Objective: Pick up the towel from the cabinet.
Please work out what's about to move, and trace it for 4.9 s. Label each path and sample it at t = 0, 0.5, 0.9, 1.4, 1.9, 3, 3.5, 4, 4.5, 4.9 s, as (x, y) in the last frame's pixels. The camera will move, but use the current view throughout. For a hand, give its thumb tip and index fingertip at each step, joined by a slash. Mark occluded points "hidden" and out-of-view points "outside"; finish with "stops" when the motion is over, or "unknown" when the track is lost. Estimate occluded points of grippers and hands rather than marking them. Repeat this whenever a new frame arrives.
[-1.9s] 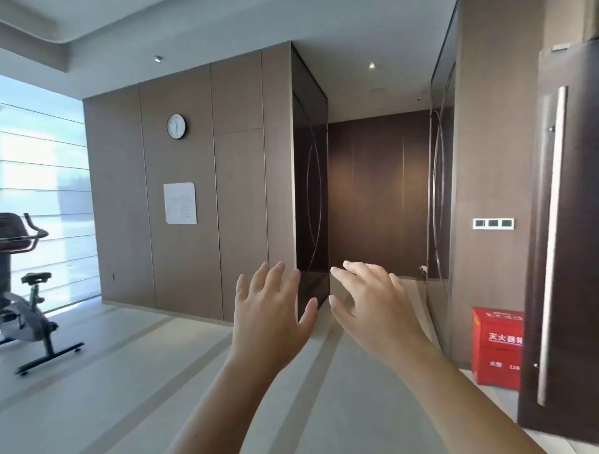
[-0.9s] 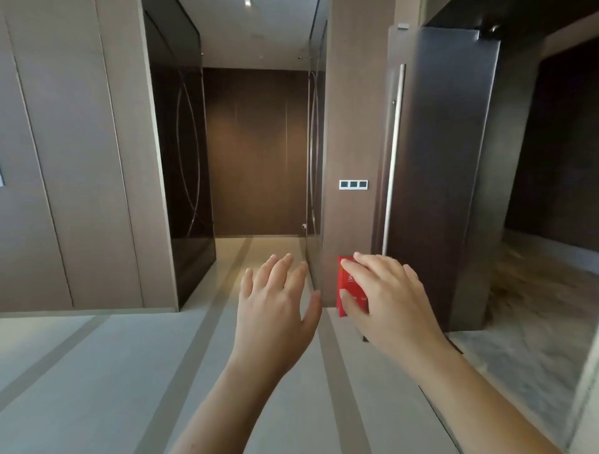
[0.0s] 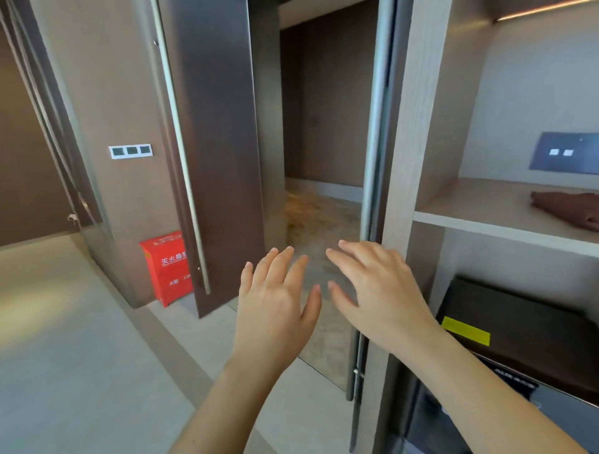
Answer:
dark reddish-brown towel: (576, 208) (576, 208) (576, 208) (576, 208) outside outside outside (451, 231) (155, 308) outside
left hand: (312, 290)/(300, 263) (481, 247)/(467, 229) (540, 239)/(527, 220) (557, 230)/(545, 223) (558, 229)/(550, 237) (551, 229)/(544, 237) (523, 234)/(519, 226) (383, 247)/(375, 235) (59, 338)/(51, 321) outside
right hand: (323, 277)/(323, 243) (500, 252)/(498, 226) (573, 222)/(570, 199) outside/(588, 224) outside (563, 228)/(541, 213) (564, 227)/(546, 211) (430, 221)/(420, 200) (101, 302)/(95, 277) outside

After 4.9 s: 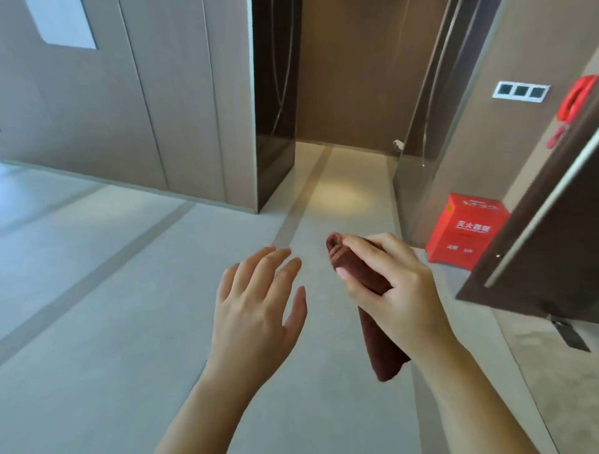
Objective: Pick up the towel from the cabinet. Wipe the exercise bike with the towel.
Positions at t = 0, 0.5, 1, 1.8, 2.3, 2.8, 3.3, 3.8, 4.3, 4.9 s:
dark reddish-brown towel: (373, 290) (199, 163) (38, 139) outside outside outside outside outside outside outside
left hand: (299, 283)/(293, 265) (153, 169)/(147, 165) outside outside outside outside outside outside outside outside
right hand: (343, 266)/(340, 238) (177, 156)/(177, 140) (13, 134)/(6, 120) outside outside outside outside outside outside outside

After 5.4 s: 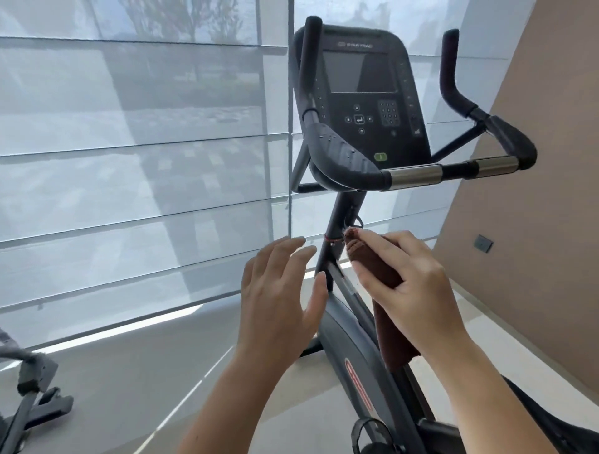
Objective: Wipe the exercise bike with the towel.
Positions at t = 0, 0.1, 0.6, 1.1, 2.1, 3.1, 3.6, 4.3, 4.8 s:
dark reddish-brown towel: (386, 279) (365, 248) (345, 158) (338, 136) (339, 133) (346, 142) (330, 150) (312, 143) (314, 145)
left hand: (318, 271)/(310, 254) (307, 241)/(303, 226) (303, 164)/(304, 156) (319, 157)/(315, 139) (320, 159)/(314, 141) (318, 160)/(313, 132) (310, 146)/(321, 124) (308, 129)/(321, 123) (307, 129)/(321, 124)
right hand: (354, 260)/(359, 229) (340, 232)/(345, 203) (329, 139)/(335, 122) (319, 136)/(320, 116) (322, 128)/(319, 112) (328, 141)/(326, 125) (319, 149)/(323, 135) (302, 143)/(305, 129) (304, 145)/(305, 132)

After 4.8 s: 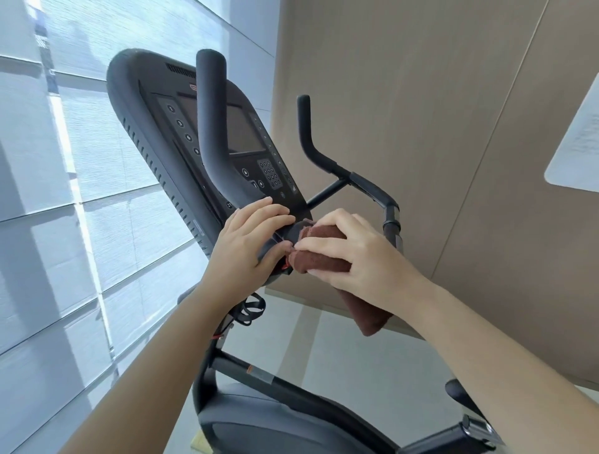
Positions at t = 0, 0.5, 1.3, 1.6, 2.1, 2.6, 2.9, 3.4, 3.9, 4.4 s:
dark reddish-brown towel: (335, 265) (397, 291) (412, 285) (407, 291) (376, 263) (338, 243) (329, 232) (270, 168) (260, 171) (252, 155)
left hand: (287, 236)/(289, 220) (350, 281)/(311, 228) (374, 289)/(343, 251) (377, 290)/(342, 253) (348, 283)/(327, 239) (279, 243)/(270, 218) (262, 226)/(256, 201) (246, 201)/(207, 124) (252, 191)/(208, 117) (249, 192)/(205, 129)
right hand: (310, 268)/(296, 244) (375, 285)/(365, 263) (403, 260)/(401, 247) (398, 269)/(392, 253) (350, 247)/(343, 228) (312, 242)/(300, 222) (298, 221)/(287, 200) (244, 145)/(238, 121) (233, 174)/(221, 151) (228, 151)/(218, 124)

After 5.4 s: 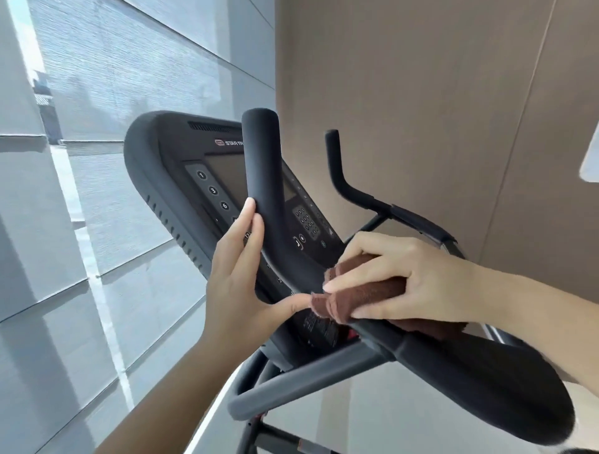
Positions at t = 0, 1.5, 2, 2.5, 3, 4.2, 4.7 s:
dark reddish-brown towel: (374, 295) (273, 165) (261, 180) (243, 163) (237, 214) (339, 328) (364, 310)
left hand: (322, 285)/(259, 214) (237, 249)/(235, 231) (231, 241)/(235, 226) (209, 221)/(218, 214) (204, 223)/(215, 213) (249, 269)/(256, 246) (289, 271)/(297, 248)
right hand: (347, 316)/(319, 290) (247, 147)/(249, 115) (241, 167)/(241, 136) (230, 153)/(238, 131) (230, 198)/(241, 178) (320, 328)/(314, 307) (322, 287)/(321, 255)

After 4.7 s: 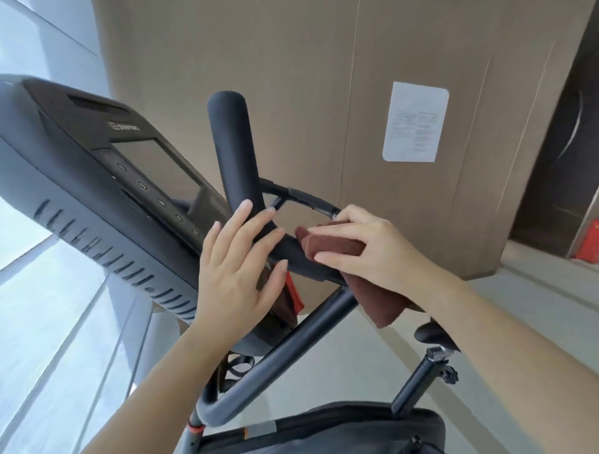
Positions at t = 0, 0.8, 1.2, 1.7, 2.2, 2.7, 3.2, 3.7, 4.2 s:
dark reddish-brown towel: (354, 262) (408, 284) (444, 295) (450, 296) (441, 286) (447, 282) (409, 236) (400, 253) (402, 255)
left hand: (280, 250)/(277, 229) (325, 269)/(321, 253) (327, 273)/(319, 254) (401, 294)/(374, 272) (444, 287)/(392, 268) (443, 288)/(389, 266) (412, 274)/(383, 271) (435, 271)/(420, 275) (435, 271)/(422, 273)
right hand: (314, 255)/(303, 229) (372, 273)/(361, 254) (410, 270)/(402, 249) (415, 276)/(404, 264) (404, 273)/(390, 259) (415, 274)/(406, 264) (396, 235)/(385, 223) (391, 243)/(375, 242) (395, 254)/(384, 252)

